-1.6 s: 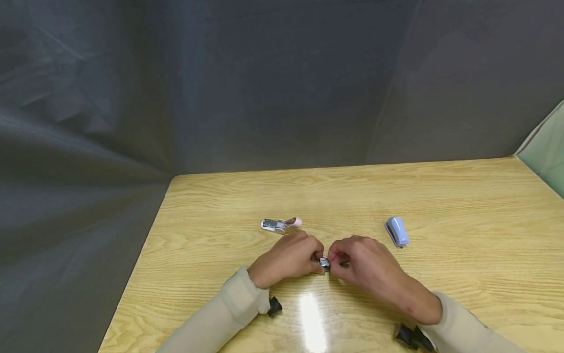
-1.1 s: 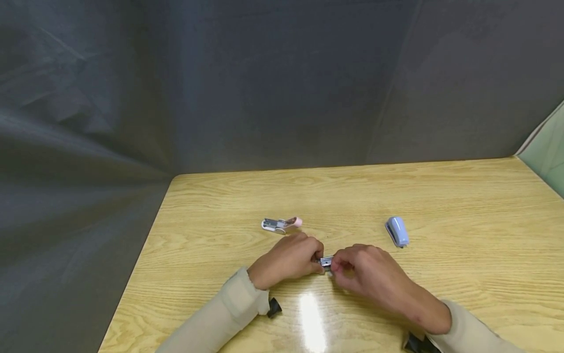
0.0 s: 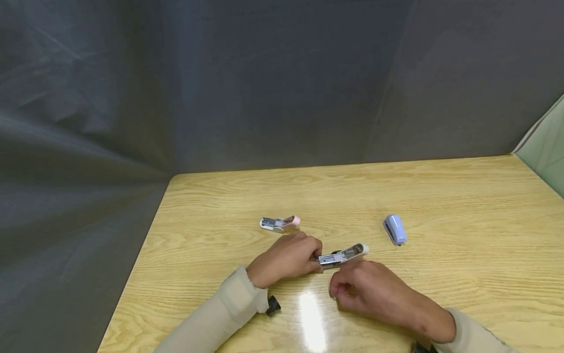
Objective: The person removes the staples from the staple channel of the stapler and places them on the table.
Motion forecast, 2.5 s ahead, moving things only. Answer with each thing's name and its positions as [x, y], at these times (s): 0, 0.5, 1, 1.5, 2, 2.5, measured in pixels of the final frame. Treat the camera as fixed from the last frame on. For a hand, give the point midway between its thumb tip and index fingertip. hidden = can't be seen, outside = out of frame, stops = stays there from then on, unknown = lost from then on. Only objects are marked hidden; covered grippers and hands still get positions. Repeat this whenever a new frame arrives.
right hand: [343, 296] [343, 297] [344, 296] [343, 295] [346, 295] [371, 282]

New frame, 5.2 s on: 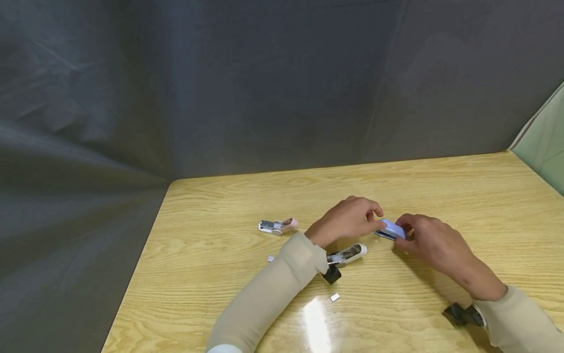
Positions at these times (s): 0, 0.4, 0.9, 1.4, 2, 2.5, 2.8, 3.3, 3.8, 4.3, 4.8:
left hand: [391, 222] [398, 227] [387, 235] [384, 232] [383, 235] [386, 236] [387, 236] [385, 236] stops
right hand: [400, 238] [400, 235] [398, 233] [395, 233] [396, 235] [396, 233] [396, 233] [399, 230] [402, 229] [404, 226] [404, 224]

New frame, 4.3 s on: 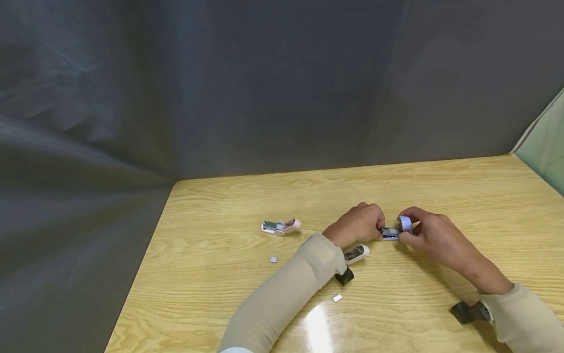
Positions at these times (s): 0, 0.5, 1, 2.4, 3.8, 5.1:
right hand: [406, 228] [407, 226] [411, 229] [413, 211] [402, 229] [396, 232]

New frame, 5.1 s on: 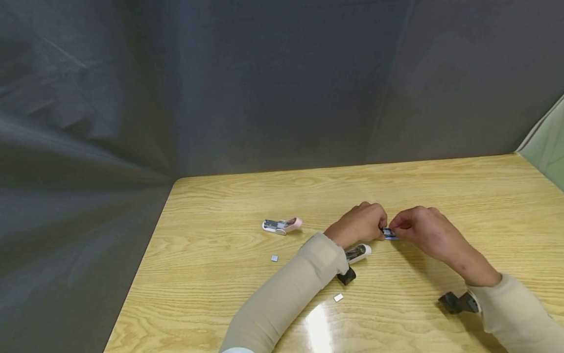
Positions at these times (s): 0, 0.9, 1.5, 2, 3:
small blue stapler: [391, 235] [390, 236] [392, 236] [393, 235] [409, 231]
short silver staple strip: [388, 231] [387, 229] [392, 229] [395, 237] [389, 261]
right hand: [398, 232] [395, 230] [400, 229] [403, 240] [398, 261]

